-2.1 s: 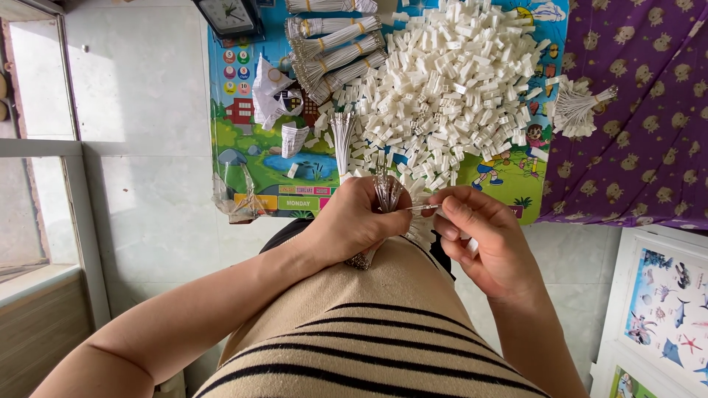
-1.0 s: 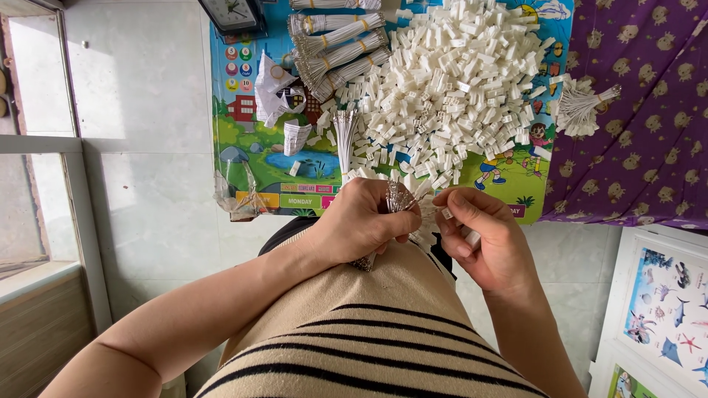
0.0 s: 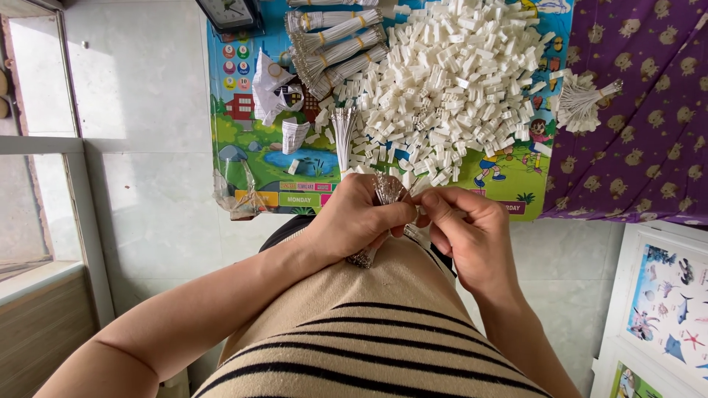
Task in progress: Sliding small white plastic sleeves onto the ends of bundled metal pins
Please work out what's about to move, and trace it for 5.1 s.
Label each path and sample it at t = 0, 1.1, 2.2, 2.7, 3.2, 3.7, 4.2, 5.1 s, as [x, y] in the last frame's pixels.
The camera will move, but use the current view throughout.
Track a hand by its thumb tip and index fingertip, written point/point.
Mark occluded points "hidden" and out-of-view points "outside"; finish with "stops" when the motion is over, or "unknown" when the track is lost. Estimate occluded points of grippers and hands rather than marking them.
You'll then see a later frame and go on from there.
bundle of white wires with metal pins: [385, 200] [386, 200] [376, 194] [374, 193] [375, 191] [371, 189] [373, 190] [381, 195]
handful of small white plastic sleeves: hidden hidden [465, 227] [464, 228] [453, 229] [460, 222] [442, 230] [460, 225]
left hand: [412, 216]/[401, 229] [408, 217]/[402, 219] [404, 205]/[398, 206] [405, 201]/[397, 206] [402, 200]/[397, 203] [398, 201]/[396, 202] [405, 201]/[401, 202] [407, 210]/[396, 219]
right hand: [426, 195]/[414, 199] [437, 189]/[430, 186] [456, 183]/[444, 197] [452, 184]/[441, 197] [441, 182]/[436, 199] [453, 176]/[438, 193] [431, 182]/[421, 201] [453, 189]/[437, 189]

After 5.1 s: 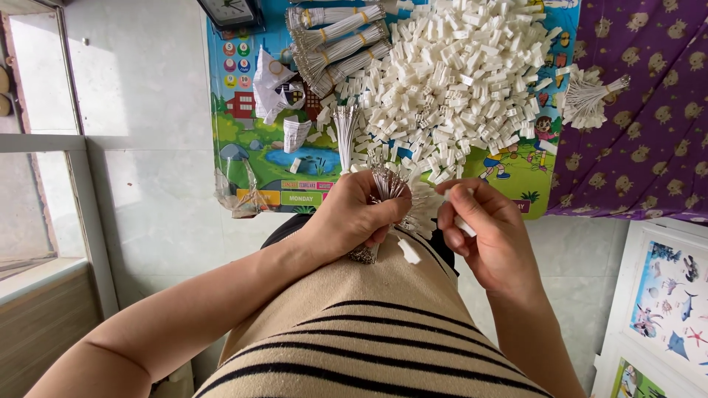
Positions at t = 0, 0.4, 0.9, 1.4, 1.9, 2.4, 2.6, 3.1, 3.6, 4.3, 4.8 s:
handful of small white plastic sleeves: [465, 226] [463, 221] [448, 209] [437, 205] [424, 202] [418, 212] [424, 211] [420, 221] [426, 222] [438, 220] [462, 203]
left hand: [410, 210]/[399, 220] [413, 212]/[402, 226] [414, 208]/[404, 222] [412, 205]/[403, 216] [409, 203]/[404, 218] [405, 200]/[401, 211] [406, 199]/[402, 207] [406, 197]/[407, 201] [415, 203]/[413, 201] [408, 197]/[411, 201] [401, 203]/[396, 202]
right hand: [457, 189]/[440, 188] [471, 171]/[434, 179] [461, 186]/[452, 174] [461, 171]/[445, 171] [452, 181]/[446, 177] [438, 180]/[428, 177] [447, 176]/[434, 177] [432, 188]/[424, 186] [432, 180]/[424, 179] [441, 179]/[434, 176] [465, 190]/[458, 174]

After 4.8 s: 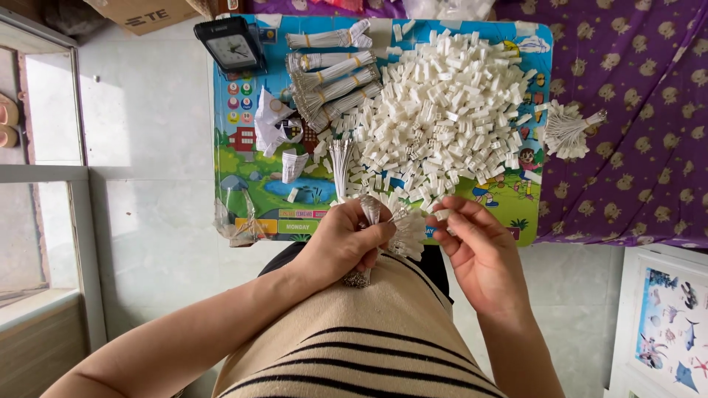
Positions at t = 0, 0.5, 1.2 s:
handful of small white plastic sleeves: [451, 230] [452, 248] hidden
right hand: [453, 218]/[446, 203] [436, 216]/[425, 221] [421, 220]/[418, 231]

